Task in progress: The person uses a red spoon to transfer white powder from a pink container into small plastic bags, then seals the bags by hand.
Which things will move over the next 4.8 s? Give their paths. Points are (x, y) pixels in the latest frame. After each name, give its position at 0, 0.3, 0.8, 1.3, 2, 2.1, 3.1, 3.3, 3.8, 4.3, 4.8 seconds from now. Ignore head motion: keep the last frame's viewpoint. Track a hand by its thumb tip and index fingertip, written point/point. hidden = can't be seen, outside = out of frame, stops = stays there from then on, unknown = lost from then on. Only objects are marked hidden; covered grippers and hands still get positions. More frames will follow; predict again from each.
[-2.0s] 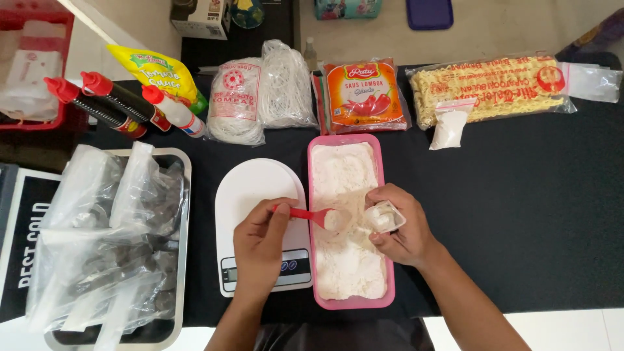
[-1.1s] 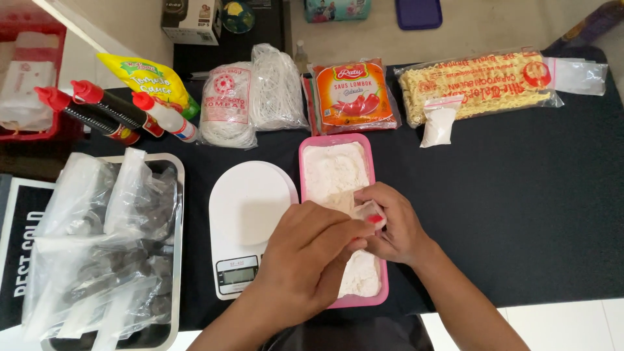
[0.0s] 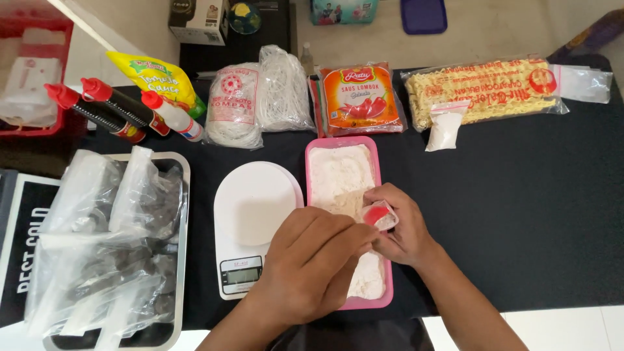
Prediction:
red plastic spoon: (374, 216) (307, 223) (315, 239) (301, 229) (340, 203) (347, 208) (374, 228) (370, 224) (322, 225) (323, 251) (313, 241)
left hand: (363, 243)/(372, 231) (267, 226)/(286, 224) (305, 234)/(314, 231) (275, 217)/(288, 220) (310, 187)/(324, 189) (332, 195)/(340, 191) (363, 246)/(374, 242) (354, 243)/(370, 239) (286, 233)/(304, 223) (315, 247)/(323, 246) (293, 226)/(305, 232)

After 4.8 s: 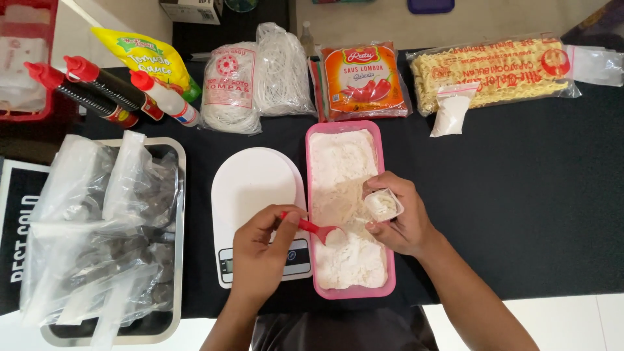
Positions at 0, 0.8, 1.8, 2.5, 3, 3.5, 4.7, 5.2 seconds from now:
red plastic spoon: (314, 229) (320, 194) (384, 212) (305, 205) (321, 219) hidden (321, 226) (321, 226)
small zip bag of white powder: (382, 206) (374, 207) (379, 204) (393, 203) (370, 198) (354, 200) (355, 202) (351, 212)
left hand: (293, 214)/(305, 220) (284, 171)/(300, 173) (361, 233)/(383, 231) (270, 207)/(289, 206) (309, 222)/(316, 204) (320, 206)/(342, 214) (323, 206)/(332, 211) (335, 209)/(334, 207)
right hand: (368, 224)/(374, 184) (357, 222)/(368, 181) (363, 219)/(372, 182) (379, 223)/(389, 187) (357, 210)/(373, 175) (347, 237)/(364, 181) (393, 194)/(378, 201) (387, 198)/(376, 210)

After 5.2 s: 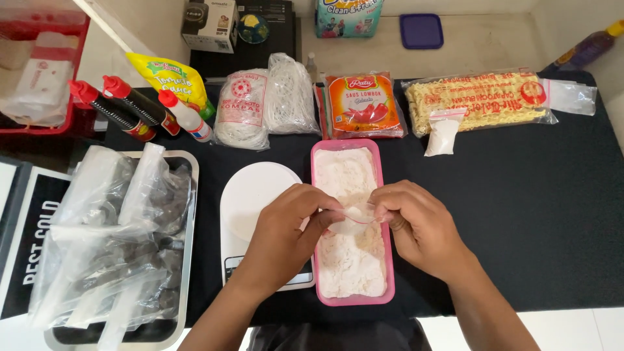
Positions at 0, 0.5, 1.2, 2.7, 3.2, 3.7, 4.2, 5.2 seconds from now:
small zip bag of white powder: (355, 217) (355, 216) (351, 217) (347, 221) (347, 216) (347, 220) (344, 218) (479, 138)
left hand: (340, 214)/(339, 212) (342, 212)/(336, 217) (339, 216)/(338, 217) (327, 215)/(327, 217) (326, 212)/(326, 212) (327, 199)/(332, 200) (322, 192)/(329, 199) (312, 208)/(321, 202)
right hand: (387, 205)/(377, 215) (387, 204)/(378, 216) (343, 224)/(343, 210) (366, 215)/(363, 210) (372, 212)/(373, 216) (373, 192)/(364, 195) (369, 193)/(358, 192) (505, 117)/(496, 121)

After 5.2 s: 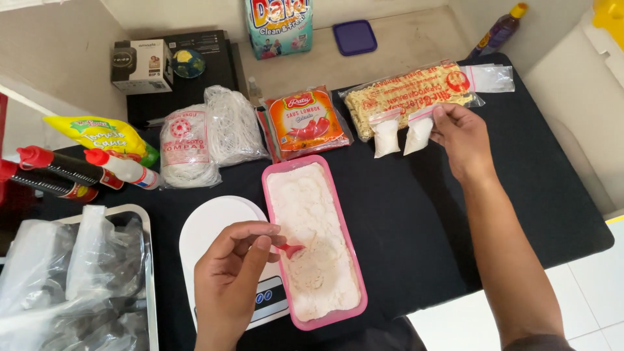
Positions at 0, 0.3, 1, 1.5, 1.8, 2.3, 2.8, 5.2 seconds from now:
left hand: (265, 238)/(273, 229) (258, 240)/(267, 231) (261, 239)/(268, 230) (261, 223)/(266, 214) (266, 212)/(261, 179) (277, 200)/(266, 165) (281, 195)/(268, 163) unknown
right hand: (436, 108)/(430, 114) (427, 105)/(422, 112) (427, 108)/(422, 108) (395, 126)/(392, 118) (317, 184)/(312, 157) (284, 205)/(275, 169) (285, 202)/(275, 167) unknown

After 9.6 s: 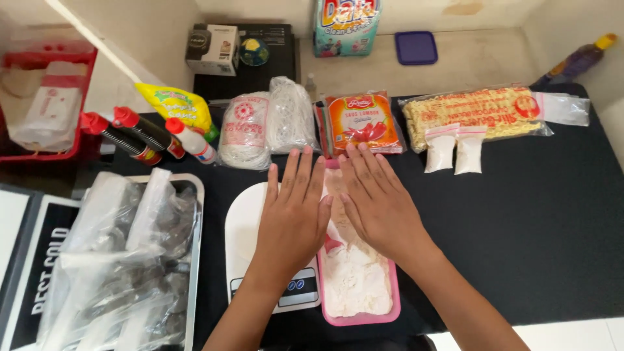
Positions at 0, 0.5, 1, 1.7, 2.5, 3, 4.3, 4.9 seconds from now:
small empty zip bag: hidden hidden hidden (557, 112) (560, 112) (561, 106) (364, 231) (367, 231)
left hand: (331, 196)/(323, 159) (324, 207)/(317, 168) (313, 206)/(308, 165) (311, 200)/(304, 171) (310, 195)/(292, 169) (315, 198)/(296, 171) (343, 241)/(345, 240) (354, 243)/(357, 238)
right hand: (341, 195)/(337, 158) (500, 127)/(501, 114) (555, 125)/(553, 120) (548, 124)/(542, 123) (555, 124)/(550, 122) (585, 113)/(581, 113) (390, 222)/(382, 208) (349, 241)/(371, 202)

